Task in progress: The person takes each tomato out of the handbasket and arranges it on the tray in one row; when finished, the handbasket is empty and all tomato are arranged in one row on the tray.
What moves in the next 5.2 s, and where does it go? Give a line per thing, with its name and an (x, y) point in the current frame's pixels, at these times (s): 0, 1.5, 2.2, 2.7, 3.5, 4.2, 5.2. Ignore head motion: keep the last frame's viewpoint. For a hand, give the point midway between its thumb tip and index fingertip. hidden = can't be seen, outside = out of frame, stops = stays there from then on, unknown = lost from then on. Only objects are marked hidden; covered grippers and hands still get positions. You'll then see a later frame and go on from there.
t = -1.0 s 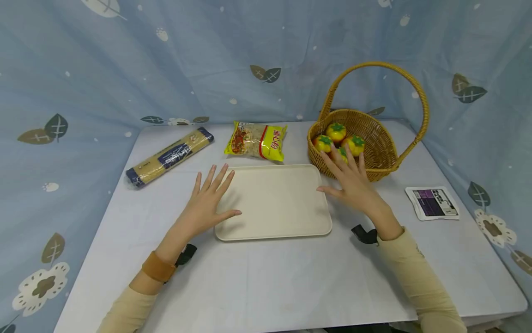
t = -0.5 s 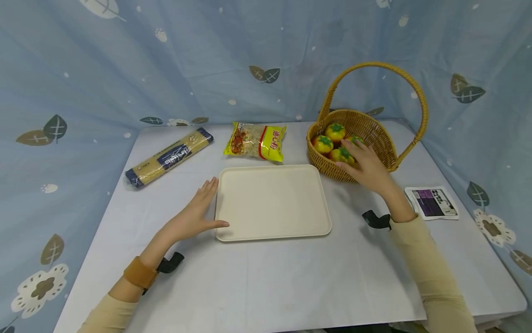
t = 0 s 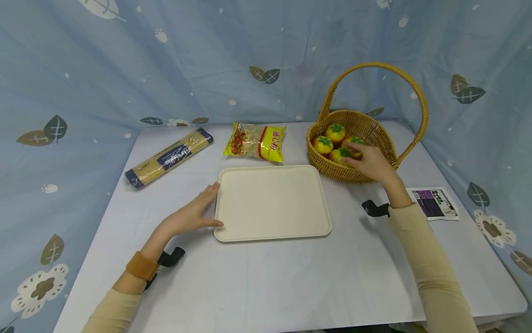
yellow-red tomato: (341, 156) (340, 157) (346, 149) (335, 151) (292, 165) (255, 182) (240, 189)
right hand: (343, 152) (342, 155) (348, 147) (337, 150) (292, 165) (254, 181) unknown

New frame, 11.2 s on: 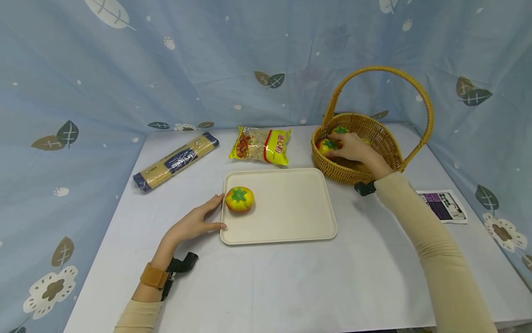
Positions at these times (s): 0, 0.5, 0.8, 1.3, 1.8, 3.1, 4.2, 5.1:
yellow-red tomato: (327, 147) (326, 147) (327, 147) (328, 147) (331, 148) (314, 159) (279, 189) (268, 197)
right hand: (327, 144) (326, 144) (326, 145) (327, 146) (330, 146) (315, 158) (277, 189) (266, 198)

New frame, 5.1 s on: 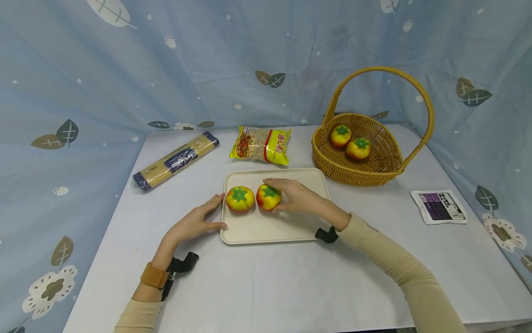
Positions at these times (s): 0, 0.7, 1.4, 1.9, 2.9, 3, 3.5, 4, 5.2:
right hand: (266, 198) (264, 198) (264, 199) (271, 197) (306, 175) (310, 173) (330, 163) (347, 154) (359, 143)

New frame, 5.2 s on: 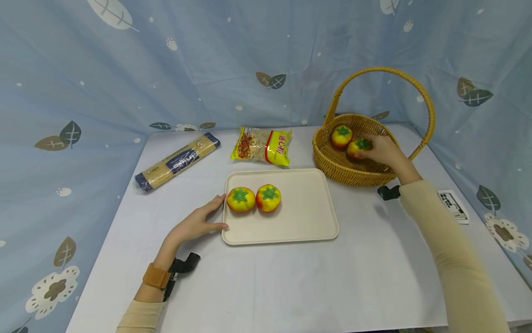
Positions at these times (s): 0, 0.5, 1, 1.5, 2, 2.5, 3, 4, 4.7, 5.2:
yellow-red tomato: (359, 149) (360, 148) (359, 149) (360, 149) (360, 145) (350, 148) (333, 155) (307, 184) (296, 197) (294, 199)
right hand: (359, 143) (362, 145) (360, 146) (360, 146) (361, 143) (351, 146) (336, 155) (306, 184) (295, 197) (293, 198)

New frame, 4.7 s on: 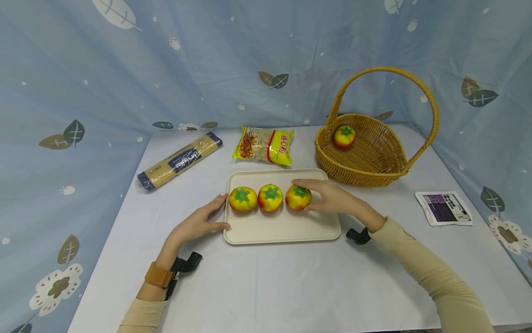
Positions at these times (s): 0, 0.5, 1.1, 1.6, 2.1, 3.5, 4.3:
right hand: (297, 197) (295, 198) (295, 198) (297, 197) (311, 181) (348, 134) (349, 124)

